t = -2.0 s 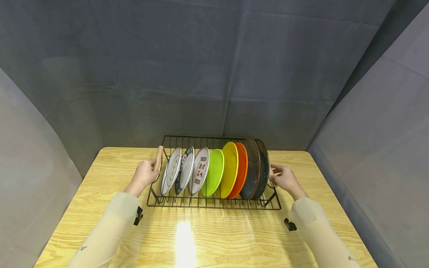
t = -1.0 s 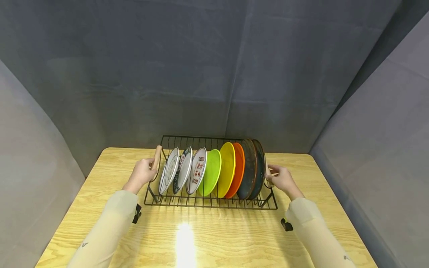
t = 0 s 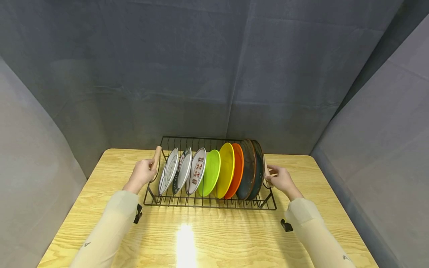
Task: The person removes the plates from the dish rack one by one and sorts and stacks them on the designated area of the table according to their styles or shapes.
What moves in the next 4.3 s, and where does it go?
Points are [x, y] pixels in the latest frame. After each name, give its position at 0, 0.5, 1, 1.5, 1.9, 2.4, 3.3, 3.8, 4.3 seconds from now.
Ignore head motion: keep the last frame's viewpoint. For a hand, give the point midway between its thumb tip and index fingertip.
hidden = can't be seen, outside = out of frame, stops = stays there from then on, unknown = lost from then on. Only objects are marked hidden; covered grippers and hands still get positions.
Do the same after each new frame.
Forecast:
dark blue floral plate: [257, 170] [257, 170] [257, 170] [257, 171] [257, 170] [257, 170] [259, 171] [261, 168] [269, 158]
right hand: [271, 170] [275, 152] [268, 150] [266, 154] [267, 156] [268, 156] [272, 153] [275, 149] [285, 140]

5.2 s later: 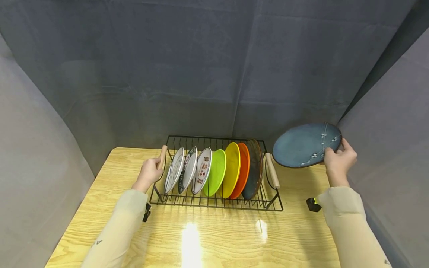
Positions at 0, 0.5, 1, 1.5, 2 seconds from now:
dark blue floral plate: hidden [310, 159] [307, 170] [305, 176] [303, 179]

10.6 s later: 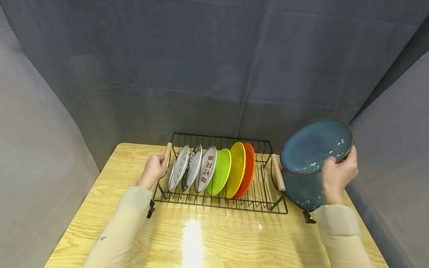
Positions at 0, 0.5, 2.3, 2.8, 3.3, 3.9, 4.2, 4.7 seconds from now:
blue floral plate with brown rim: [316, 147] [321, 167] hidden [314, 189] [312, 190] stops
right hand: [345, 149] [348, 175] unknown

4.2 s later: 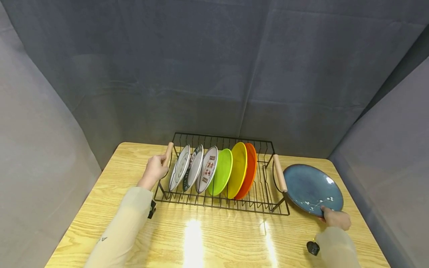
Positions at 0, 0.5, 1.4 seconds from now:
right hand: [332, 210] [331, 210] [334, 170]

